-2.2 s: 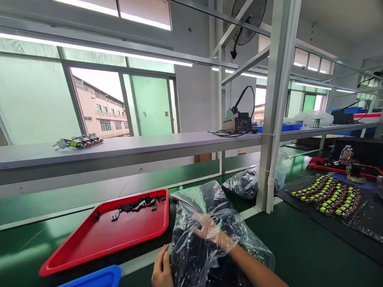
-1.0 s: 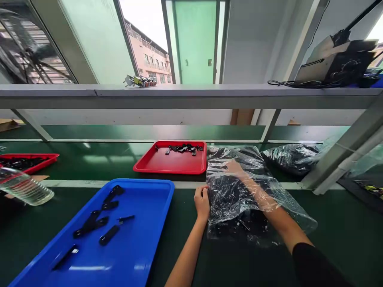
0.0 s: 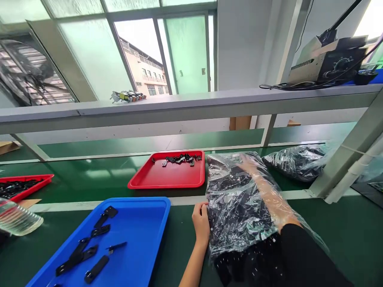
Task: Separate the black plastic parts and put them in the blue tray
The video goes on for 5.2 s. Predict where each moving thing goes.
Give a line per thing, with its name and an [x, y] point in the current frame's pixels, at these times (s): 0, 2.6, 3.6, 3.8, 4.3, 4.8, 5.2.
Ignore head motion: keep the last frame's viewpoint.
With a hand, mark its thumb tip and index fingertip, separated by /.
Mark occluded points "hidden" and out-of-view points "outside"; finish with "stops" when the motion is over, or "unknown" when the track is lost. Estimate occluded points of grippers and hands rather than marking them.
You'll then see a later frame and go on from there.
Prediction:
clear plastic bag of black parts: [248, 203] [249, 205] [248, 203] [243, 198] [244, 196] stops
left hand: [204, 203]/[210, 204] [205, 203]/[211, 205] [206, 198]/[210, 201] [202, 198]/[207, 200] [201, 199]/[205, 195] [201, 198]/[207, 196] [195, 197]/[201, 198]

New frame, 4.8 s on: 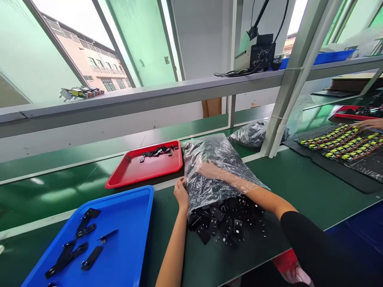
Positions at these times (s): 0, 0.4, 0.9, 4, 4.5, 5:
clear plastic bag of black parts: [217, 171] [225, 179] stops
handful of flat black plastic parts: hidden hidden hidden outside [220, 265] [223, 253]
left hand: [179, 181]/[184, 179] [173, 181]/[179, 181] [178, 222]/[184, 221] outside/[188, 267] [200, 258]/[207, 225] [206, 248]/[217, 226]
right hand: [199, 172]/[198, 167] [255, 208]/[246, 201] [280, 224]/[273, 211] unknown

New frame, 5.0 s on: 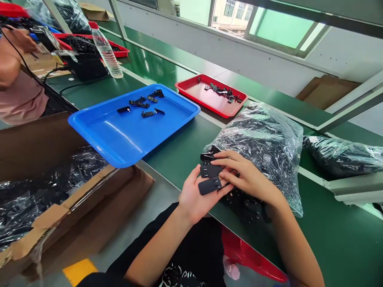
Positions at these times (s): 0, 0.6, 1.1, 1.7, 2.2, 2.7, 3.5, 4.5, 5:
handful of flat black plastic parts: [210, 179] [184, 171] [188, 172] [205, 178] [213, 178] [201, 170] [207, 175] [204, 171] [207, 173]
left hand: [202, 165]/[222, 164] [177, 159]/[191, 152] [180, 158]/[193, 155] [201, 162]/[217, 156] [202, 162]/[221, 162] [190, 158]/[207, 155] [198, 161]/[213, 158] [193, 160]/[206, 153] [197, 162]/[212, 157]
right hand: [223, 171]/[210, 165] [213, 196]/[213, 188] [206, 191]/[200, 186] [239, 157]/[243, 166] [232, 159]/[225, 160] [225, 191]/[226, 180] [233, 160]/[237, 170] [225, 180]/[227, 179] [230, 162]/[230, 166]

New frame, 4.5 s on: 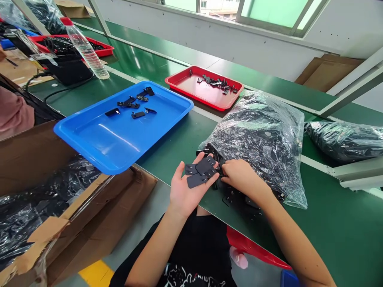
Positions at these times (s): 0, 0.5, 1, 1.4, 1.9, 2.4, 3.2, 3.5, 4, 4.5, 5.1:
handful of flat black plastic parts: [200, 171] [204, 173] [205, 176] [209, 175] [208, 175] stops
left hand: [187, 161]/[202, 152] [192, 162]/[208, 156] [198, 164]/[213, 158] [197, 164]/[212, 158] [196, 164]/[211, 158] [196, 164]/[210, 159] [197, 165]/[209, 162] stops
right hand: [224, 178]/[226, 177] [226, 160]/[227, 164] [214, 171]/[220, 179] [230, 163]/[233, 166] [225, 167]/[228, 166] [223, 166]/[228, 166] stops

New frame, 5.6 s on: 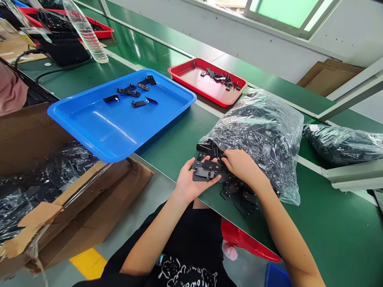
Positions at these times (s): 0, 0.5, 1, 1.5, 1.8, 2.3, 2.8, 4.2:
right hand: [224, 158]/[226, 162] [229, 151]/[233, 162] [217, 158]/[218, 163] [227, 167]/[224, 165] [226, 161]/[226, 167] [226, 153]/[226, 157] [219, 156]/[220, 164] [213, 160]/[217, 168]

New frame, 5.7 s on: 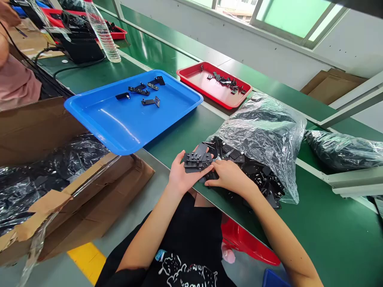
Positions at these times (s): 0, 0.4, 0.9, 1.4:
handful of flat black plastic parts: [197, 160] [197, 161] [209, 169] [209, 169]
left hand: [188, 151]/[201, 146] [188, 152]/[201, 146] [202, 158]/[217, 155] [202, 157]/[217, 156]
right hand: [207, 181]/[212, 173] [226, 161]/[217, 148] [229, 154]/[224, 148] [226, 156]/[219, 148]

